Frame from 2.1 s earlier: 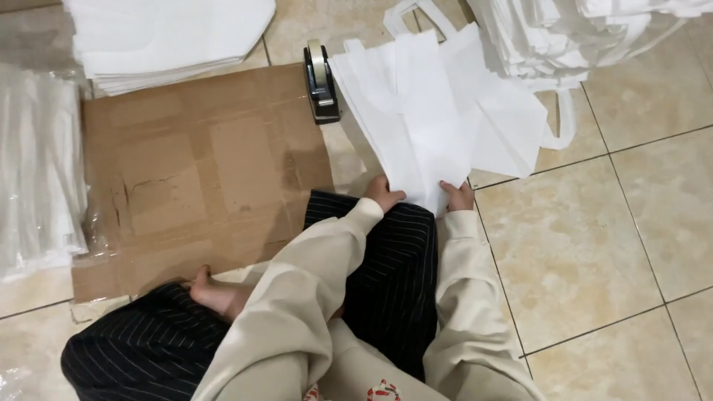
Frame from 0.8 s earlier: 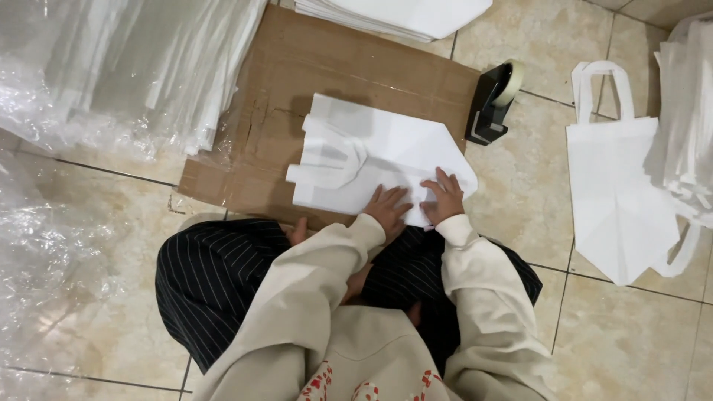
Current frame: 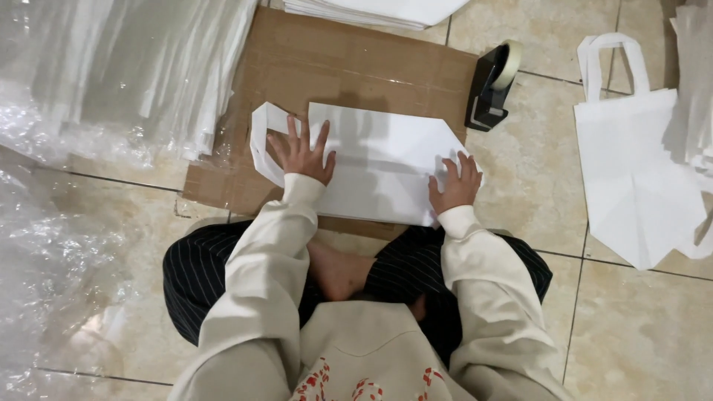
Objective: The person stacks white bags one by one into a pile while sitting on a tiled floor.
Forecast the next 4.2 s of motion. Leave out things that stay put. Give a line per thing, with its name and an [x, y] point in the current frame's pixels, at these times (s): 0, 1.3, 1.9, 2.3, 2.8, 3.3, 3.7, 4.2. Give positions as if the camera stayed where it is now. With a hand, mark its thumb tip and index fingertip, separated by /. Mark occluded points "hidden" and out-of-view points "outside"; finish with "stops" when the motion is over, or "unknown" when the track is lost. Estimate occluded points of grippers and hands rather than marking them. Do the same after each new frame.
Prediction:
white tote bag: [384, 165] [379, 166] [402, 177] [408, 171] [408, 171] [408, 171] hidden hidden
white tote bag: [635, 178] [635, 178] [635, 178] [619, 188] [570, 202] [452, 259] [380, 157] [386, 166]
left hand: [333, 153]/[326, 122] [302, 148]/[288, 127] [428, 189]/[433, 164] [546, 254]/[536, 245] [539, 267]/[576, 245] [380, 179]/[381, 178] [289, 201]/[292, 178] [360, 204]/[351, 165]
right hand: [433, 179]/[444, 161] [443, 169]/[467, 151] [521, 189]/[554, 173] [583, 251]/[607, 242] [559, 254]/[552, 243] [588, 307]/[553, 289] [442, 225]/[427, 196] [425, 209]/[444, 184]

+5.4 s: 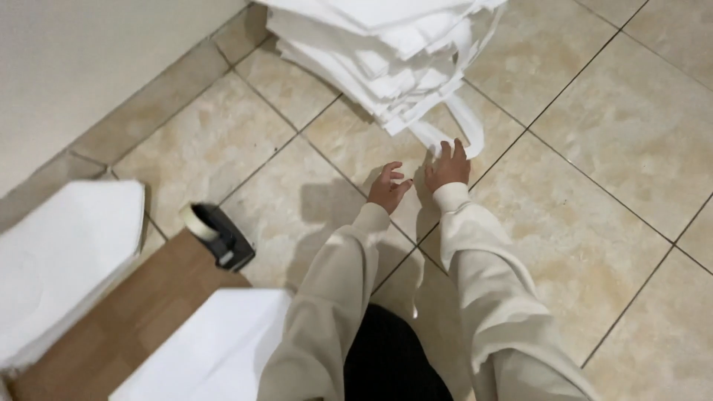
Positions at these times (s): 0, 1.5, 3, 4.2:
large pile of white bags: [384, 50] [411, 131] [436, 248] [437, 327]
white tote bag: hidden [399, 97] [399, 97] [188, 398]
left hand: [412, 181]/[400, 165] [405, 233]/[383, 226] [399, 350]/[409, 308] outside
right hand: [429, 168]/[444, 143] [432, 299]/[437, 275] [407, 340]/[407, 289] [269, 397]/outside

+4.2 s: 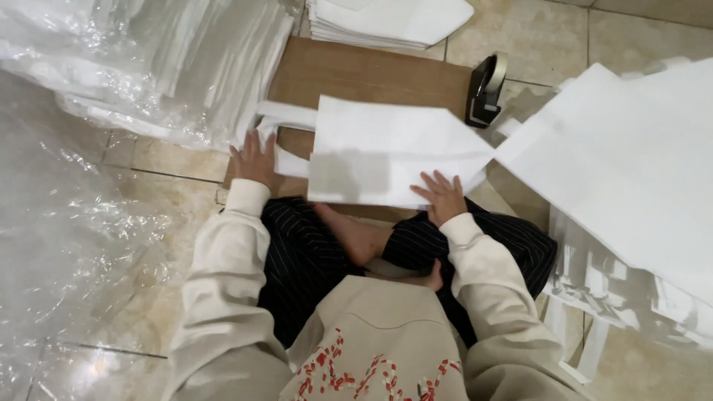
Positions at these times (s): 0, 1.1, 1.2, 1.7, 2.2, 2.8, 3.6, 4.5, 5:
white tote bag: [392, 153] [396, 160] [398, 166] [398, 166] [398, 166] [398, 166] hidden hidden hidden
white tote bag: hidden hidden hidden outside outside outside [402, 164] [404, 146] [454, 187]
white tote bag: hidden hidden hidden hidden hidden hidden [524, 133] [524, 133] [545, 140]
left hand: [283, 176]/[271, 134] [362, 203]/[366, 171] [398, 200]/[395, 166] [556, 181]/[507, 173] [691, 239]/[675, 237] [648, 183]/[625, 190] [313, 160]/[309, 148] [351, 182]/[346, 163] [420, 203]/[427, 164]
right hand: [430, 205]/[411, 188] [559, 187]/[562, 154] [572, 188]/[574, 153] [692, 223]/[693, 180] outside outside [396, 202]/[379, 194] [414, 191]/[413, 164] [571, 200]/[599, 177]

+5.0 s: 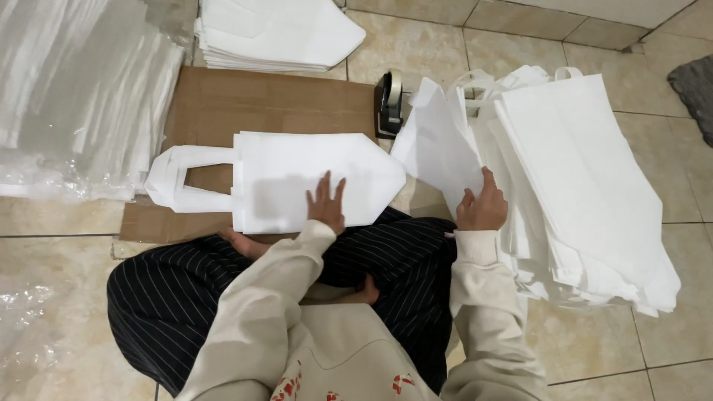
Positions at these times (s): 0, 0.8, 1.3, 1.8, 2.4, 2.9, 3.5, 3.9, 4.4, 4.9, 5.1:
white tote bag: [440, 145] [382, 176] [309, 148] [318, 175] [317, 178] [317, 178] [317, 178] hidden hidden hidden hidden
white tote bag: hidden [466, 162] [466, 162] [466, 162] [466, 162] [427, 204] [334, 144] [301, 176] hidden hidden hidden
left hand: [342, 217]/[343, 178] [295, 158]/[301, 154] [212, 194]/[221, 175] [245, 219]/[245, 209] [296, 208]/[287, 184] [409, 213]/[431, 198] [166, 118]/[146, 92] [296, 209]/[288, 187] [262, 206]/[241, 181] [262, 186]/[219, 170] [259, 182]/[233, 184]
right hand: [471, 195]/[487, 172] [499, 204]/[479, 211] [396, 186]/[385, 186] [379, 214]/[376, 204] [481, 190]/[508, 169] [461, 228]/[446, 213] [430, 190]/[418, 173] [350, 223]/[342, 203] [378, 191]/[397, 170] [371, 180]/[397, 165] [372, 184]/[401, 174]

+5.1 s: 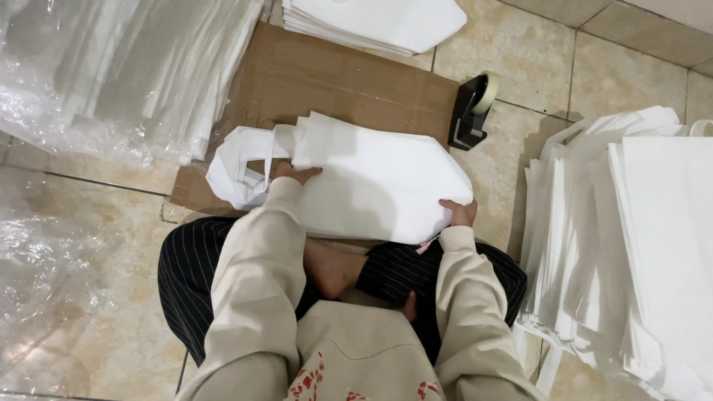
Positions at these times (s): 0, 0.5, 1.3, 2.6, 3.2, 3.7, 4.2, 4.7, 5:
stack of white tote bags: [377, 178] [403, 156] [389, 173] [387, 163] [378, 178] [379, 181] [377, 177] [382, 190] [382, 190]
left hand: [318, 172]/[289, 165] [333, 162]/[309, 153] [324, 155]/[316, 150] [321, 183]/[311, 159] [316, 204]/[293, 176] [408, 238]/[410, 206] [415, 240]/[422, 208] [456, 241]/[459, 207] [550, 280]/[575, 253]
right hand: [436, 200]/[468, 193] [461, 203]/[487, 191] [451, 215]/[461, 206] [435, 215]/[441, 206] [431, 221]/[436, 212] [442, 217]/[465, 211] [438, 208]/[448, 202] [526, 241]/[551, 231] [628, 287]/[699, 267]

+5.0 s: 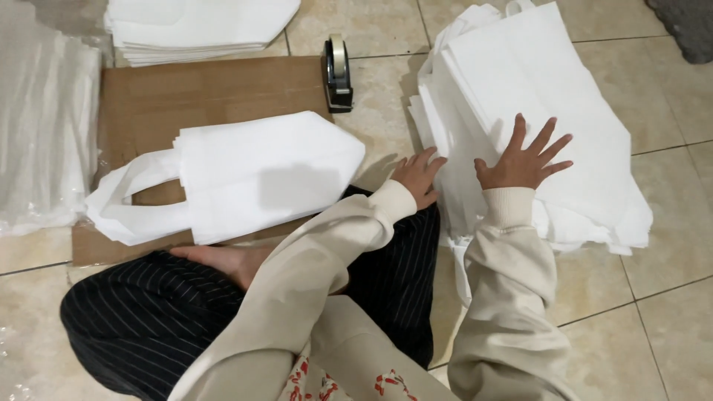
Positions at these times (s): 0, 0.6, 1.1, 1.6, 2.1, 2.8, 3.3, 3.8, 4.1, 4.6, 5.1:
small bunch of white bags: [540, 111] [534, 91] [379, 84] [259, 185] [282, 191] [258, 165] [260, 168] [265, 170] [270, 173] [264, 177] [264, 177]
left hand: [437, 190]/[446, 157] [475, 151]/[508, 119] [268, 112]/[281, 99] [156, 178]/[146, 161] [267, 248]/[247, 193] [211, 182]/[194, 158] [210, 180]/[187, 159] [210, 182]/[190, 162] [212, 182]/[193, 164] [412, 155]/[418, 124] [490, 180]/[478, 161]
right hand: [485, 165]/[522, 121] [567, 157]/[575, 128] [442, 161]/[421, 125] [294, 130]/[313, 109] [305, 146]/[302, 133] [277, 181]/[278, 156] [289, 171]/[305, 140] [291, 172]/[307, 142] [297, 172]/[310, 145] [464, 146]/[498, 119] [504, 200]/[504, 177]

